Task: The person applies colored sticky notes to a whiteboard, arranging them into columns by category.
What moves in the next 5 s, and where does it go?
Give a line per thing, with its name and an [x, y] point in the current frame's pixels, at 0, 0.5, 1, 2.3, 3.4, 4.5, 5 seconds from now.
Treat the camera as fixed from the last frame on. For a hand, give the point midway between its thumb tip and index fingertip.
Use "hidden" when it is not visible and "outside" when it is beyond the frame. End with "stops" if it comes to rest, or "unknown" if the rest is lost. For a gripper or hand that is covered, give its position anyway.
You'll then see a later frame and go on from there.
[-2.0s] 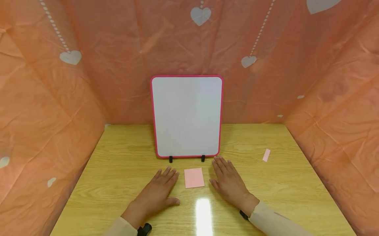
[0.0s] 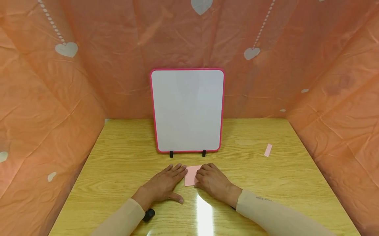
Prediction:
right hand: [194, 184] [195, 181] [196, 180] [195, 175] [196, 174] [195, 174] [193, 174]

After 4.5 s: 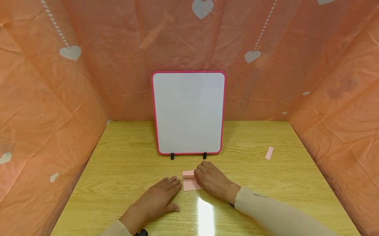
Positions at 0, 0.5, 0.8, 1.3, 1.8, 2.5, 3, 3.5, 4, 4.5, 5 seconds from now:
pink square sticky note: [191, 174] [190, 174] [190, 174] [190, 171] [190, 169] [191, 167] [191, 165] [193, 151] [187, 135] [179, 114] [174, 104]
left hand: [179, 196] [186, 201] stops
right hand: [195, 176] [194, 176] [194, 173] [195, 169] [196, 166] [196, 163] [196, 161] [197, 153] [193, 140] [185, 120] [180, 110]

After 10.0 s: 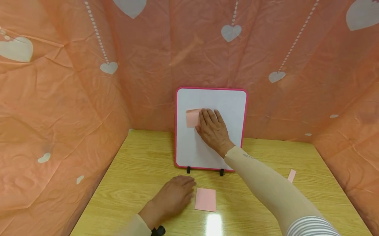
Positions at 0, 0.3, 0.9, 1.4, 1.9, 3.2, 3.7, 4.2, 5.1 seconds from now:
left hand: [192, 189] [187, 147] [196, 123] [188, 123] [185, 122] [184, 121] [183, 122] [193, 121] [187, 122]

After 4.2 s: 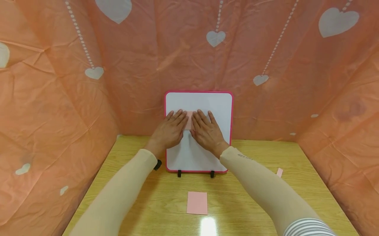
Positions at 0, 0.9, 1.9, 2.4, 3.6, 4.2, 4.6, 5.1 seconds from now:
left hand: [182, 124] [176, 126] [175, 140] [181, 164] [189, 211] stops
right hand: [190, 124] [187, 124] [190, 141] [197, 164] [201, 209] stops

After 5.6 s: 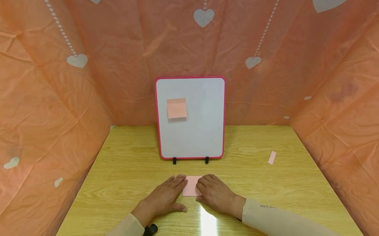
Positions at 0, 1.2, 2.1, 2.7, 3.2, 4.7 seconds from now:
right hand: [195, 194] [196, 192] [196, 188] [196, 185] stops

